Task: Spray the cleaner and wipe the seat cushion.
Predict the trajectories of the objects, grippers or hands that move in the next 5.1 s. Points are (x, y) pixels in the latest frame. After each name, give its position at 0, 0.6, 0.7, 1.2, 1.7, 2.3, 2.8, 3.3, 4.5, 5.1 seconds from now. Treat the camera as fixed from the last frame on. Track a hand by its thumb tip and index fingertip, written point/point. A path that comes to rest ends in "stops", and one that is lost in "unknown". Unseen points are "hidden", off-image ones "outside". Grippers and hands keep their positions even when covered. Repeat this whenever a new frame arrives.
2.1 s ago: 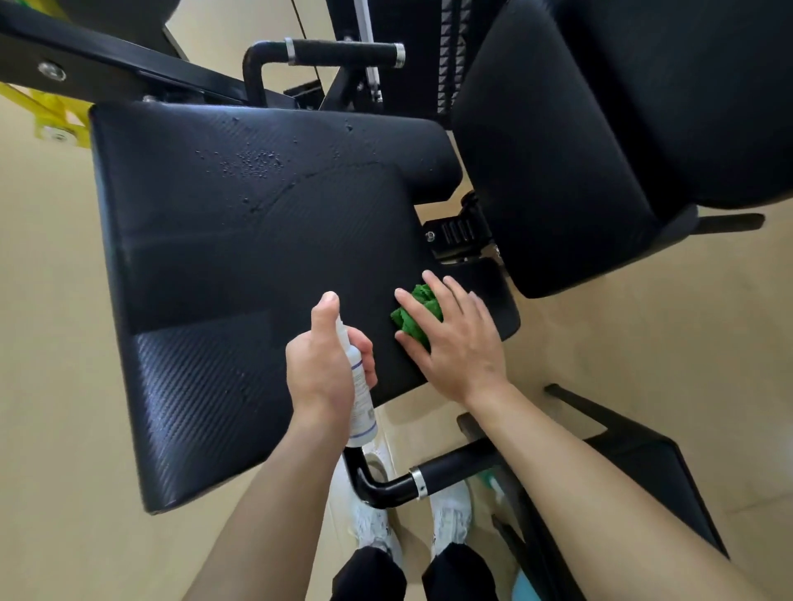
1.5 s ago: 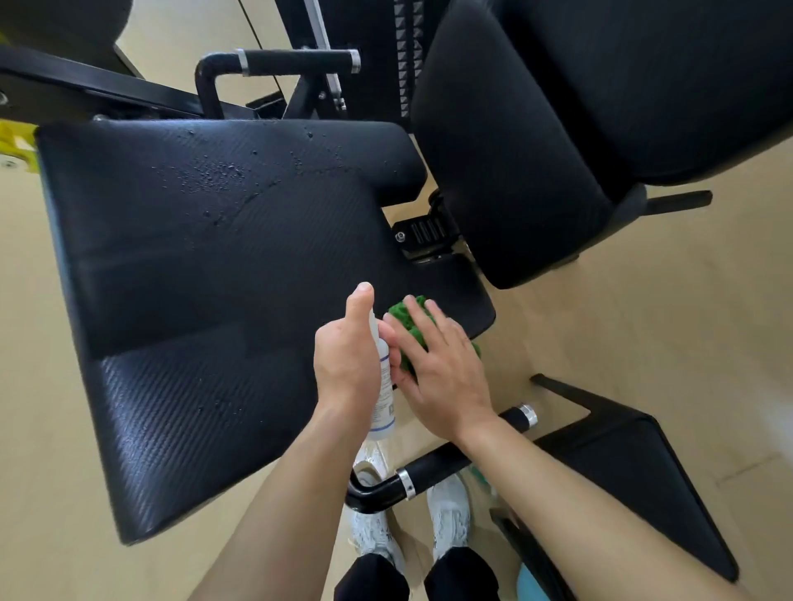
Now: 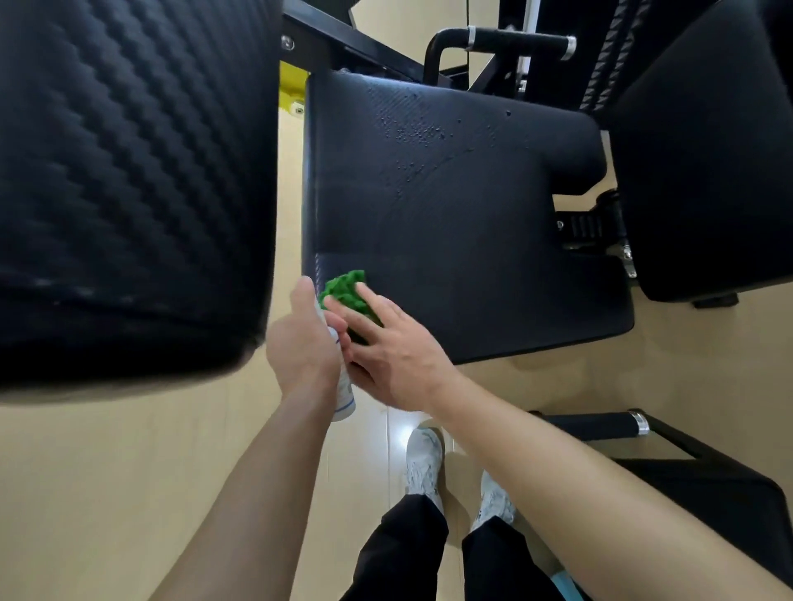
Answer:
small white spray bottle: (339, 369) (359, 286) (372, 288) (419, 270) (555, 209) (537, 187) (528, 159) (487, 163) (428, 207) (359, 211)
green cleaning cloth: (349, 297) (369, 261) (381, 206) (442, 234) (606, 184) (572, 122) (584, 106) (519, 88) (446, 76) (319, 82)
left hand: (305, 282)/(343, 330) (332, 203)/(366, 253) (349, 206)/(381, 256) (402, 191)/(431, 240) (543, 136)/(570, 176) (528, 99)/(552, 140) (507, 87)/(534, 123) (457, 92)/(487, 128) (376, 126)/(416, 159) (300, 117)/(345, 161)
right hand: (344, 355)/(325, 327) (380, 300)/(353, 286) (403, 232)/(379, 214) (451, 265)/(429, 248) (605, 202)/(610, 175) (569, 144)/(574, 117) (571, 130)/(590, 101) (510, 115)/(502, 89) (446, 99)/(436, 69) (333, 113)/(303, 94)

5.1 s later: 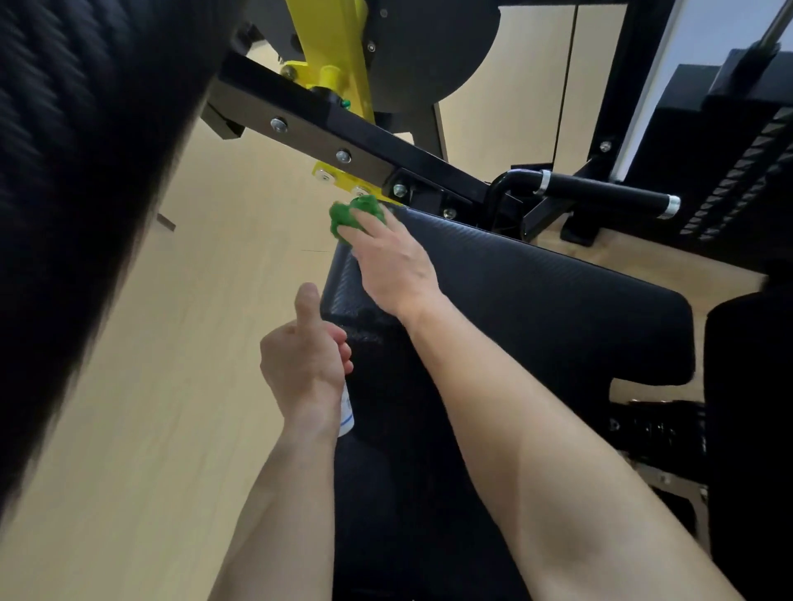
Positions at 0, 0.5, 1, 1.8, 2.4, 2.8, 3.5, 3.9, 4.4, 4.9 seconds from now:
small white spray bottle: (344, 404) (357, 392) (386, 377) (570, 335) (574, 255) (592, 253) (546, 216) (544, 229) (536, 219) (540, 213)
green cleaning cloth: (356, 217) (481, 213) (419, 287) (641, 377) (672, 293) (708, 247) (561, 162) (670, 202) (578, 207) (570, 199)
left hand: (304, 286)/(346, 337) (326, 291)/(361, 342) (365, 269)/(397, 328) (558, 220)/(591, 277) (588, 179)/(603, 214) (632, 186)/(632, 225) (510, 119)/(547, 162) (507, 144)/(543, 181) (499, 131)/(535, 170) (500, 112)/(536, 151)
right hand: (364, 250)/(337, 226) (469, 241)/(474, 208) (424, 336)/(406, 306) (677, 372)/(700, 340) (715, 289)/(742, 266) (766, 238)/outside (553, 188)/(541, 154) (713, 208)/(700, 201) (593, 209)/(575, 200) (580, 206)/(561, 200)

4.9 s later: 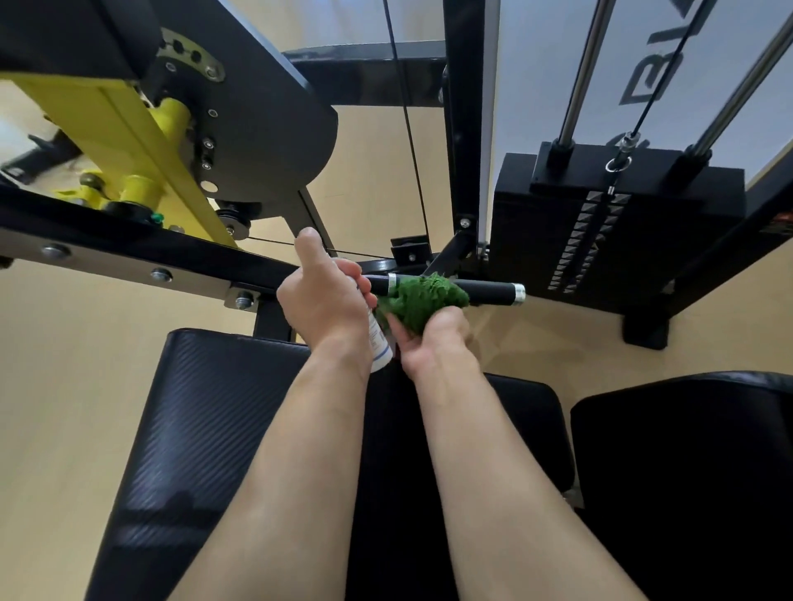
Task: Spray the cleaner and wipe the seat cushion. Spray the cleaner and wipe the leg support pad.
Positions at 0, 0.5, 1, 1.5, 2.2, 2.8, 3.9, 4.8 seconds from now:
small white spray bottle: (377, 338) (383, 329) (436, 408) outside hidden outside outside outside
green cleaning cloth: (424, 299) (414, 284) (467, 363) outside hidden outside outside outside
left hand: (311, 234)/(358, 273) (316, 225)/(362, 263) (364, 276)/(421, 326) outside unknown
right hand: (433, 306)/(416, 298) (425, 273)/(430, 275) (500, 336)/(481, 343) outside unknown

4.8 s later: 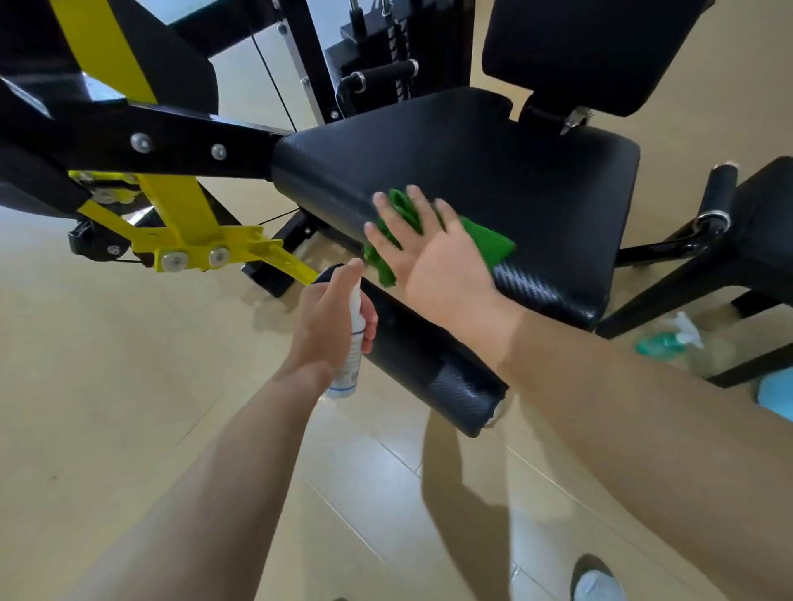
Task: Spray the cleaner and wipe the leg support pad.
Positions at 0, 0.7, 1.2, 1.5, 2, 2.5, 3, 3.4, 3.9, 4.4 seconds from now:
small white spray bottle: (351, 342) (320, 269) (248, 255) (263, 254) (256, 294) (305, 310) (368, 319) (412, 380) (436, 398) (346, 364)
green cleaning cloth: (428, 238) (471, 227) (333, 178) (330, 214) (323, 195) (338, 199) (429, 234) (492, 235) (539, 315) (445, 284)
left hand: (355, 264)/(367, 320) (311, 206)/(330, 244) (246, 186)/(263, 238) (263, 190)/(276, 237) (257, 227)/(271, 279) (317, 243)/(322, 291) (393, 255)/(389, 310) (445, 325)/(434, 373) (455, 339)/(452, 392) (344, 302)/(355, 354)
right hand: (395, 261)/(375, 213) (438, 251)/(461, 199) (287, 187)/(273, 149) (346, 231)/(326, 186) (326, 225)/(316, 169) (334, 224)/(336, 170) (412, 251)/(428, 205) (510, 246)/(519, 215) (550, 326)/(584, 281) (441, 296)/(413, 263)

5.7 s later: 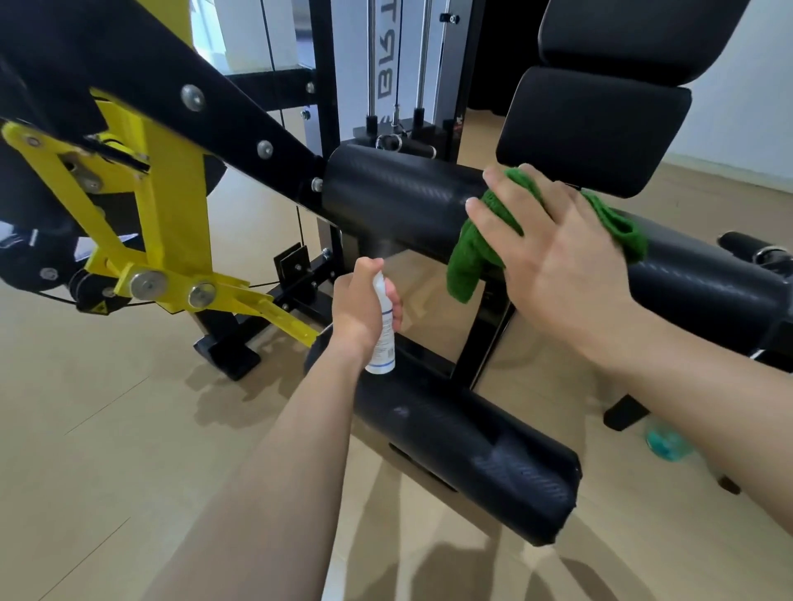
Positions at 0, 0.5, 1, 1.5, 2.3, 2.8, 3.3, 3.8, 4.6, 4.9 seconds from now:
small white spray bottle: (382, 322) (333, 358) (377, 475) (403, 520) (349, 522) (313, 548) (348, 512) (424, 527) (470, 516) (472, 528)
green cleaning cloth: (520, 229) (357, 205) (537, 386) (537, 433) (373, 377) (437, 428) (375, 389) (506, 464) (564, 466) (572, 507)
black cylindrical leg roller pad: (446, 431) (446, 431) (446, 431) (446, 431) (446, 431) (446, 431) (446, 431) (446, 431) (430, 420) (428, 414)
left hand: (380, 260)/(393, 300) (325, 281)/(343, 337) (382, 390)/(389, 451) (402, 436)/(413, 501) (350, 429)/(365, 487) (324, 450)/(335, 512) (353, 428)/(366, 482) (441, 451)/(443, 507) (484, 443)/(488, 500) (486, 455)/(490, 510)
right hand: (518, 236)/(496, 190) (344, 227)/(320, 201) (551, 400)/(517, 365) (551, 417)/(540, 405) (345, 388)/(358, 352) (410, 441)/(419, 392) (379, 414)/(370, 381) (519, 495)/(511, 449) (559, 477)/(557, 464) (576, 508)/(573, 490)

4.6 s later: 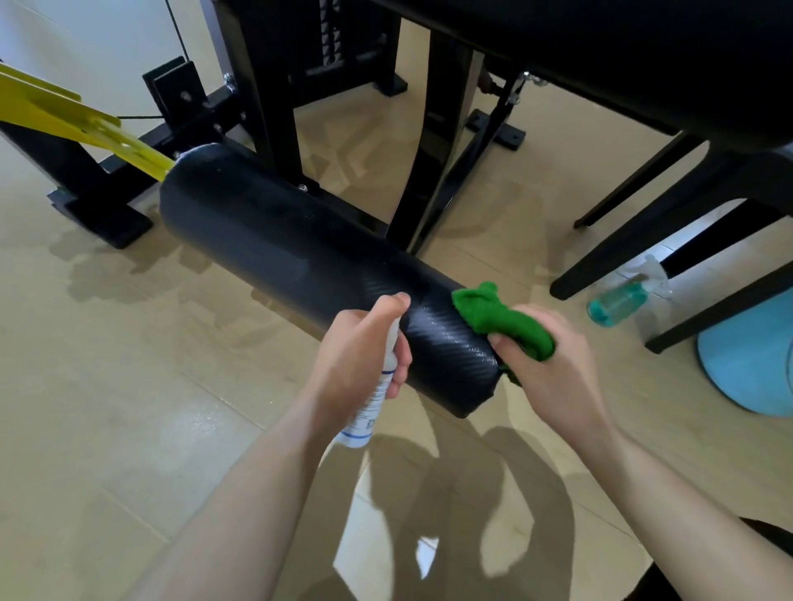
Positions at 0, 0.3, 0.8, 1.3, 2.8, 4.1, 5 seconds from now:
small white spray bottle: (377, 384) (378, 398) (326, 392) (295, 394) (272, 313) (364, 342) (386, 405)
green cleaning cloth: (503, 325) (506, 369) (434, 331) (424, 333) (426, 316) (483, 356) (480, 406)
black cylindrical leg roller pad: (335, 273) (337, 268) (337, 268) (337, 268) (312, 276) (338, 268) (348, 268)
left hand: (403, 298)/(402, 365) (405, 313)/(403, 377) (351, 298)/(351, 372) (307, 294)/(318, 361) (284, 295)/(266, 258) (387, 335)/(395, 290) (416, 318)/(411, 388)
right hand: (496, 337)/(495, 323) (510, 370)/(510, 350) (426, 353)/(432, 293) (426, 379)/(396, 335) (432, 348)/(406, 294) (482, 394)/(472, 337) (473, 426)/(467, 395)

